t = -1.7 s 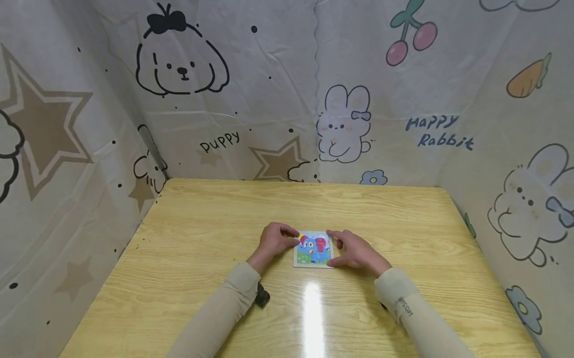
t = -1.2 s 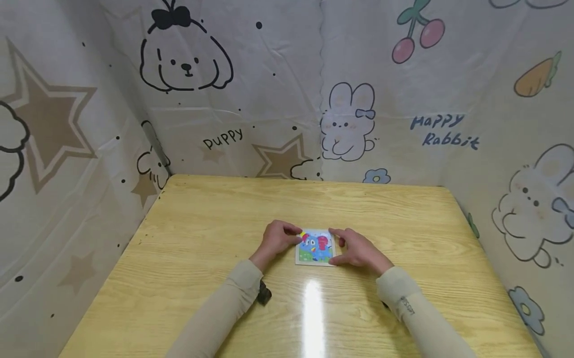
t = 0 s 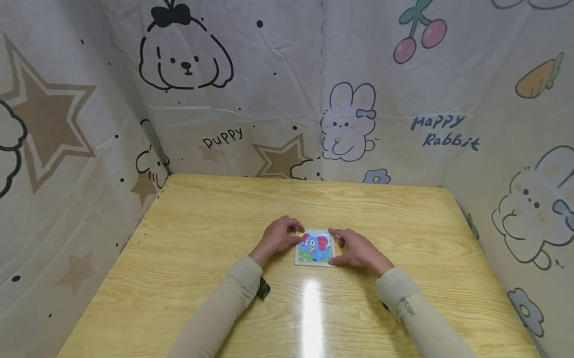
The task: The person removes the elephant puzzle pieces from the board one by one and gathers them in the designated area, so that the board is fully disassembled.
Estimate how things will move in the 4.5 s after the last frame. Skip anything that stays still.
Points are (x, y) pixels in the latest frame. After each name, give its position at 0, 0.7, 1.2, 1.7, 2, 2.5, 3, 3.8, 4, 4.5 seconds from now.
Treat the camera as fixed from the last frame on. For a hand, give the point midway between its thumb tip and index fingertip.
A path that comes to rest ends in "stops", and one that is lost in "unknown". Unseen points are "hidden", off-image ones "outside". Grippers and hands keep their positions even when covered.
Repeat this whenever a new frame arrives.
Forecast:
right hand: (327, 243) (327, 244) (327, 243) (327, 244) (324, 246) (315, 241) stops

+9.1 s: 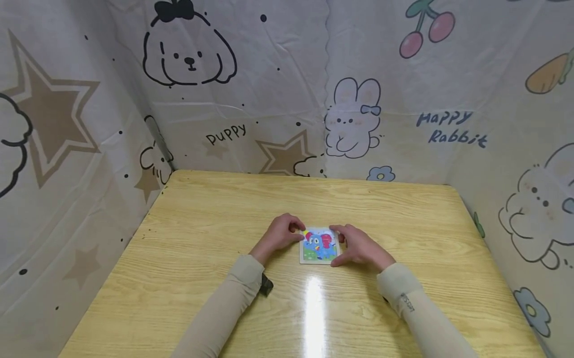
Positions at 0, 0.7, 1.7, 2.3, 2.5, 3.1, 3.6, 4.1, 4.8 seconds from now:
right hand: (328, 243) (328, 243) (328, 243) (328, 243) (328, 243) (328, 244) (328, 244) (327, 242) (316, 239)

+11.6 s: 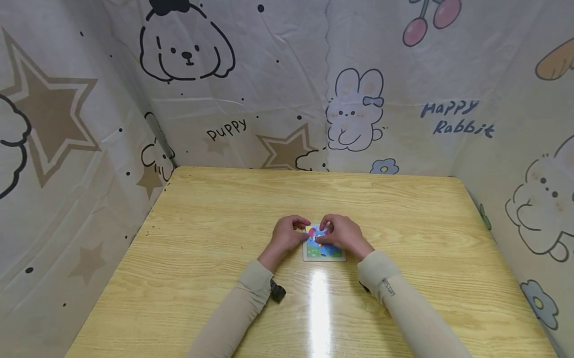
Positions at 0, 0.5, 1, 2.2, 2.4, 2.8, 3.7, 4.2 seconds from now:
yellow, red and blue corner puzzle piece: (311, 232) (310, 232) (309, 232) (303, 221) (299, 216) (292, 209) (282, 209) (279, 210)
left hand: (309, 228) (308, 228) (307, 228) (302, 217) (299, 213) (292, 206) (281, 207) (278, 208)

